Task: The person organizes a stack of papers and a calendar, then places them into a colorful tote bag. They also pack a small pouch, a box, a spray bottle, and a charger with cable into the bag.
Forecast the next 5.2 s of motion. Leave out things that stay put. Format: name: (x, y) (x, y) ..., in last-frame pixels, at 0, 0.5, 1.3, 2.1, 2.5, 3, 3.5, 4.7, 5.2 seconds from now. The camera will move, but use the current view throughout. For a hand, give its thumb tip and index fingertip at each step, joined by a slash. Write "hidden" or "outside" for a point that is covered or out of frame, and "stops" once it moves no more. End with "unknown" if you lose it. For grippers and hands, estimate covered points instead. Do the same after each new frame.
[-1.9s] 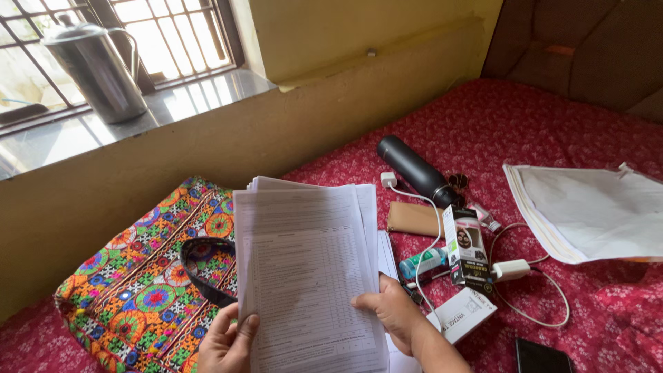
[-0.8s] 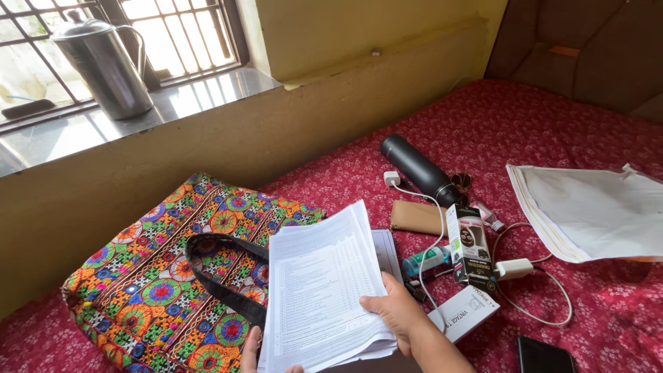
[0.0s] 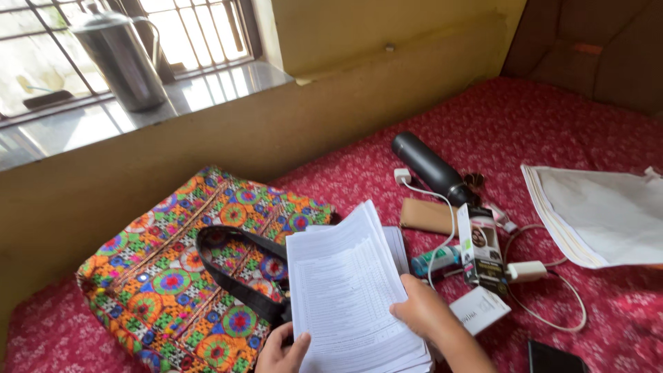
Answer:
stack of printed forms with tables: (350, 295) (361, 302) (338, 299) (325, 277) (323, 274) (337, 269) (343, 273) (339, 264) (353, 253)
left hand: (305, 336)/(298, 329) (321, 325)/(320, 323) (299, 311)/(294, 305) (271, 284)/(270, 270) (268, 282)/(269, 273) (289, 280)/(289, 270) (292, 283)/(293, 261) (285, 283)/(283, 270) (277, 296)/(271, 286)
right hand: (393, 308)/(399, 291) (400, 303)/(413, 288) (385, 273)/(377, 286) (366, 299)/(349, 293) (358, 297)/(347, 284) (370, 288)/(367, 278) (380, 292)/(375, 279) (379, 276)/(375, 276) (390, 261)/(386, 266)

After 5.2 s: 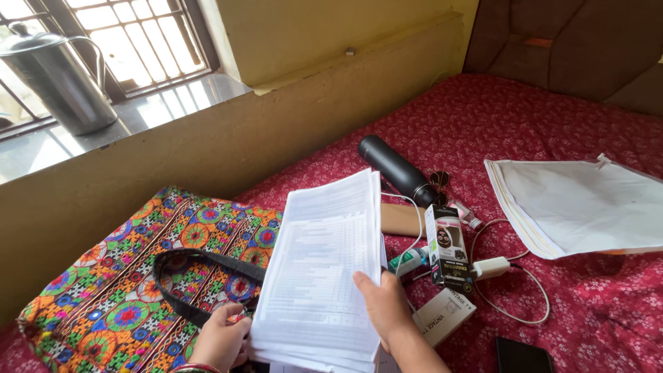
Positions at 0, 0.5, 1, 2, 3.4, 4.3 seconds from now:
stack of printed forms with tables: (321, 269) (327, 288) (326, 307) (305, 304) (292, 304) (281, 313)
left hand: (250, 321)/(245, 310) outside/(226, 323) (203, 344)/(196, 317) (163, 313)/(142, 278) (206, 355)/(221, 305) (199, 328)/(180, 314)
right hand: (358, 275)/(356, 279) (360, 290)/(352, 288) (360, 297)/(351, 296) (345, 301)/(334, 301) (318, 322)/(312, 310) (316, 321)/(304, 315)

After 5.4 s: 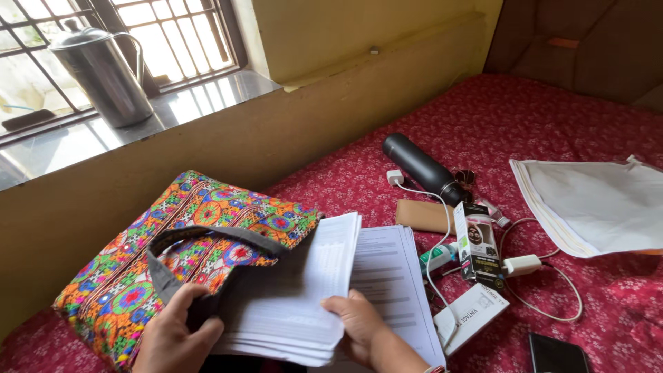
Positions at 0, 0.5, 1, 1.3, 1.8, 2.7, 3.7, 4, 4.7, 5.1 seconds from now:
stack of printed forms with tables: (290, 292) (266, 308) hidden hidden hidden hidden hidden hidden hidden hidden
stack of papers with grey heading bars: (390, 293) (390, 293) (390, 293) (390, 293) (390, 293) (362, 301) (363, 317) (357, 314) (370, 300) (375, 303)
colorful embroidered tote bag: (181, 264) (172, 262) (182, 255) (188, 250) (186, 261) (196, 296) stops
left hand: (219, 319)/(209, 298) (219, 319)/(212, 296) (205, 323)/(199, 301) (222, 330)/(213, 306) (244, 329)/(229, 299) (316, 338)/(295, 330) (309, 345)/(303, 330) (299, 337)/(300, 321) (314, 334)/(301, 321) (322, 342)/(305, 333)
right hand: (324, 302)/(316, 295) (282, 308)/(278, 296) (242, 286)/(234, 271) (238, 282)/(230, 281) (238, 303)/(228, 304) (387, 303)/(410, 281) (391, 294)/(389, 296) (393, 288)/(391, 291) (403, 276)/(399, 265) (401, 283)/(402, 272)

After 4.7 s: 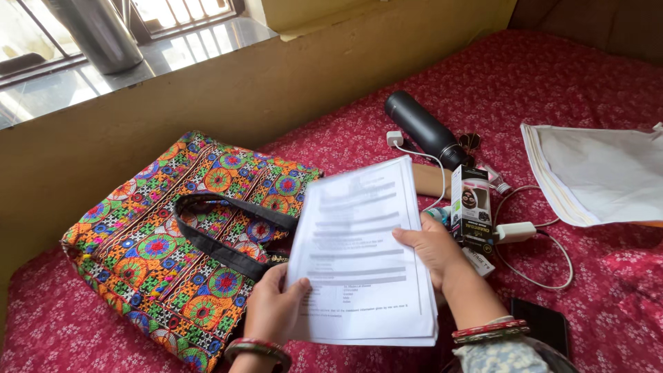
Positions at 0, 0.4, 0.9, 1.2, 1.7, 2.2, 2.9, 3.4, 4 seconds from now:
left hand: (304, 282)/(293, 269) (313, 290)/(297, 281) (317, 294)/(300, 279) (320, 292)/(306, 281) (320, 292)/(294, 276) (323, 300)/(305, 293) stops
right hand: (395, 231)/(392, 221) (394, 239)/(395, 229) (381, 247)/(418, 214) (372, 255)/(402, 209) (394, 250)/(390, 233) (391, 247)/(401, 238) (381, 247)/(400, 232) (391, 245)/(398, 227) (383, 243)/(395, 220)

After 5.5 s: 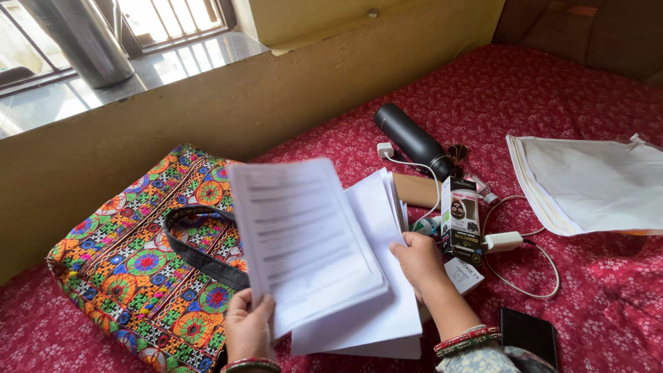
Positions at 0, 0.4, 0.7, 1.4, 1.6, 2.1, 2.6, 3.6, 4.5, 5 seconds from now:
stack of papers with grey heading bars: (316, 251) (345, 278) (346, 277) (347, 278) (344, 279) (349, 276) (346, 264) (346, 273) (348, 237) (335, 233)
left hand: (269, 295)/(263, 289) (296, 313)/(293, 306) (298, 319)/(292, 310) (311, 326)/(306, 308) (307, 328)/(304, 301) (314, 321)/(310, 297) (306, 309)/(301, 289) (295, 300)/(300, 287) (270, 285)/(294, 277) (309, 280)/(313, 275)
right hand: (391, 247)/(389, 247) (397, 240)/(388, 249) (396, 243)/(391, 254) (390, 243)/(398, 240) (395, 233)/(400, 237) (369, 259)/(369, 257) (379, 264)/(369, 258) (382, 269)/(375, 256) (384, 247)/(380, 231) (375, 241)/(359, 235)

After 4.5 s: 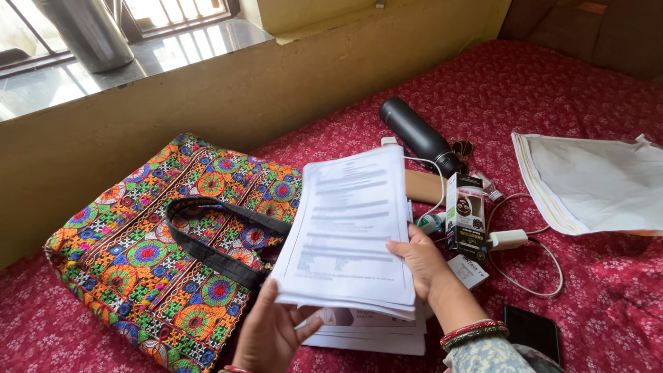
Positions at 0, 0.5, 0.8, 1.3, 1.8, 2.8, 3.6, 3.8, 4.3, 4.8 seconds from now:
stack of papers with grey heading bars: (350, 230) (338, 226) (346, 224) (356, 215) (352, 248) (348, 241) (347, 269) (336, 287) (282, 270) (268, 258)
colorful embroidered tote bag: (176, 249) (176, 249) (176, 249) (176, 249) (176, 249) (177, 247) (171, 238) (167, 233) (142, 227) (142, 221)
left hand: (271, 277)/(295, 269) (310, 273)/(314, 268) (258, 270)/(294, 258) (257, 268)/(290, 257) (317, 285)/(316, 276) (264, 293)/(252, 275) (192, 269)/(197, 236) (179, 258)/(180, 224) (172, 263)/(182, 228) (180, 275)/(199, 231)
right hand: (386, 242)/(382, 225) (378, 235)/(361, 228) (376, 232)/(365, 228) (374, 233)/(366, 223) (380, 240)/(371, 239) (381, 245)/(376, 239) (381, 258)/(366, 254) (369, 269)/(352, 265) (321, 257)/(310, 251) (289, 244)/(283, 241)

